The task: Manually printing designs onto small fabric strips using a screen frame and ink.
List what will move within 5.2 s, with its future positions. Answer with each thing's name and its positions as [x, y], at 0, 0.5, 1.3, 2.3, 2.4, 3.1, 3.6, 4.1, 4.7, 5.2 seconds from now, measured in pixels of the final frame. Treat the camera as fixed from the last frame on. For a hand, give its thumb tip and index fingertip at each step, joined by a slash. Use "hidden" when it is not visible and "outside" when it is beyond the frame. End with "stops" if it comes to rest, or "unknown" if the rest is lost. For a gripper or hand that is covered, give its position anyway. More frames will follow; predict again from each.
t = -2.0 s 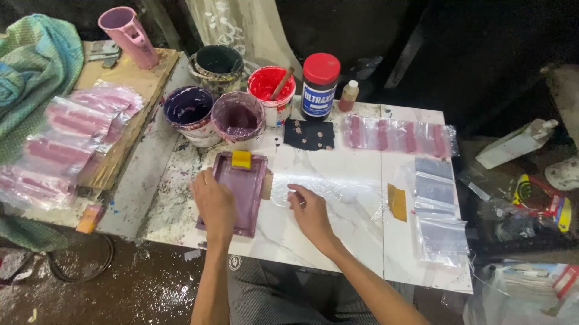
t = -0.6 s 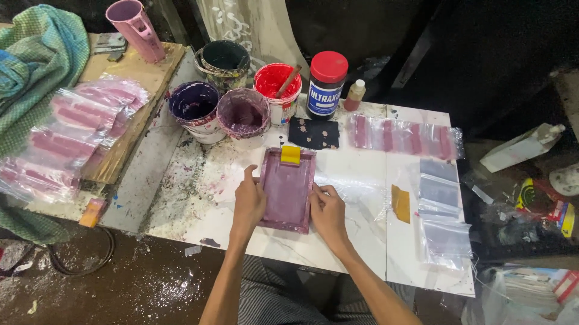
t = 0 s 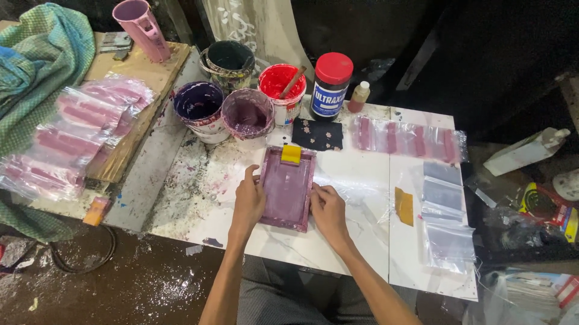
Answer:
small yellow squeegee: [291, 154] [291, 154] [291, 154] [291, 154] [291, 154] [291, 154] [291, 154] [291, 155] [284, 167] [286, 161]
left hand: [258, 187]/[259, 168] [259, 187]/[257, 168] [256, 189]/[253, 169] [257, 192]/[255, 169] [257, 192]/[255, 169] [258, 190]/[255, 170] [256, 193]/[254, 171] [282, 234]/[266, 169] [283, 238]/[268, 176] [280, 236]/[270, 180]
right hand: [313, 191]/[312, 184] [312, 194]/[312, 186] [315, 197]/[314, 188] [317, 197]/[311, 185] [318, 198]/[311, 184] [317, 203]/[311, 188] [320, 197]/[316, 184] [297, 153]/[295, 143] [288, 170]/[288, 170] [289, 163]/[288, 165]

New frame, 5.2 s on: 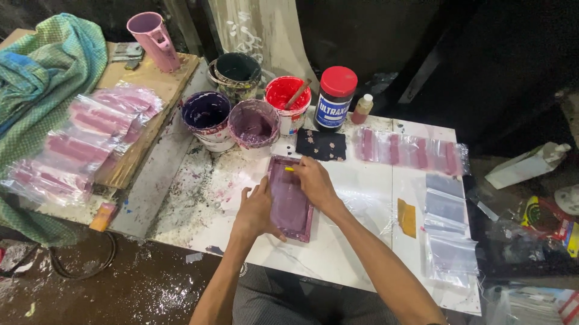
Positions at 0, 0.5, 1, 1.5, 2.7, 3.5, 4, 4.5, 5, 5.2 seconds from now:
small yellow squeegee: [291, 170] [290, 170] [289, 180] [289, 188] [288, 169] [281, 200] [294, 187] [291, 203] [289, 178] [288, 196]
right hand: [293, 172]/[292, 173] [293, 171]/[292, 175] [292, 183]/[294, 187] [294, 191]/[293, 195] [290, 171]/[289, 171] [285, 205]/[291, 213] [301, 189]/[301, 192] [295, 208]/[295, 209] [292, 177]/[293, 181] [293, 200]/[292, 202]

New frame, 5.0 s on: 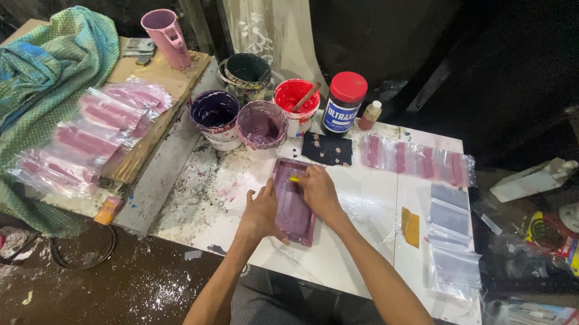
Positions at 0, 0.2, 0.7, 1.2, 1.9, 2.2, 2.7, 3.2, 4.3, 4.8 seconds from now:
small yellow squeegee: [295, 181] [292, 199] [295, 185] [288, 203] [301, 169] [299, 168] [303, 166] stops
left hand: [286, 247]/[275, 192] [286, 246]/[275, 193] [286, 247]/[275, 193] [287, 246]/[275, 191] [286, 247]/[276, 192] [287, 246]/[278, 192] [275, 203]/[271, 185] [270, 195]/[268, 187] stops
right hand: [298, 180]/[298, 184] [298, 203]/[296, 204] [300, 188]/[299, 191] [293, 209]/[291, 207] [304, 171]/[299, 167] [302, 170]/[298, 165] [331, 182]/[325, 174] [324, 210]/[323, 199] stops

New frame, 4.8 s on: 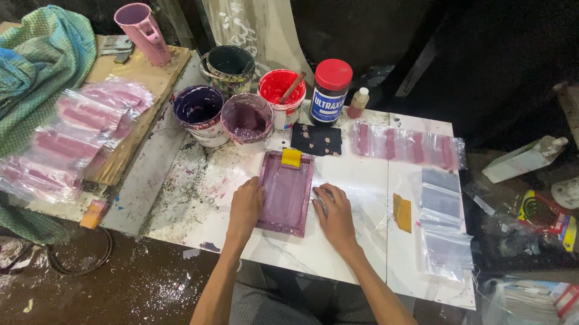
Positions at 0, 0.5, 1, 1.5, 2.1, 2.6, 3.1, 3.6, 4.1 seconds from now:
purple ink-stained screen frame: [285, 193] [285, 193] [285, 194] [284, 194] [284, 193] [284, 192] [314, 190] [354, 193] [322, 202]
left hand: [260, 190]/[259, 189] [259, 189]/[259, 189] [258, 189]/[258, 185] [258, 190]/[258, 184] [259, 190]/[258, 184] [258, 187]/[257, 180] [288, 186]/[286, 178] [263, 182]/[266, 174] [271, 196]/[278, 191]
right hand: [315, 201]/[314, 189] [315, 201]/[314, 190] [315, 201]/[314, 190] [316, 201]/[314, 190] [315, 201]/[314, 190] [317, 201]/[314, 190] [334, 203]/[340, 195] [379, 207]/[382, 202] [345, 213]/[348, 206]

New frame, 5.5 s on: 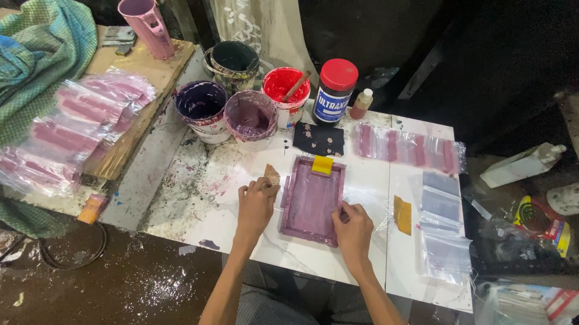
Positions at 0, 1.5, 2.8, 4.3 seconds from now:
left hand: [271, 196]/[278, 190] [270, 197]/[279, 190] [287, 194]/[290, 185] [308, 245]/[296, 190]
right hand: [337, 210]/[342, 203] [337, 209]/[344, 202] [337, 208]/[342, 202] [322, 176]/[316, 176]

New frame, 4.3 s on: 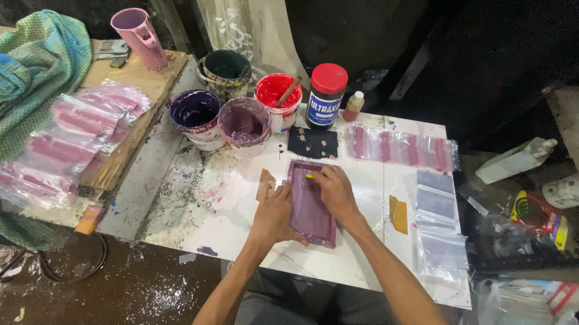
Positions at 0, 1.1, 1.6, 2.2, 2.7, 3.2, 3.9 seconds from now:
small yellow squeegee: [311, 177] [312, 177] [312, 171] [310, 174] [305, 218] [307, 175] [301, 220]
right hand: [317, 178]/[312, 178] [318, 177]/[311, 178] [317, 172]/[313, 171] [315, 177]/[310, 176] [309, 227]/[305, 221] [314, 177]/[309, 176] [308, 225]/[303, 227]

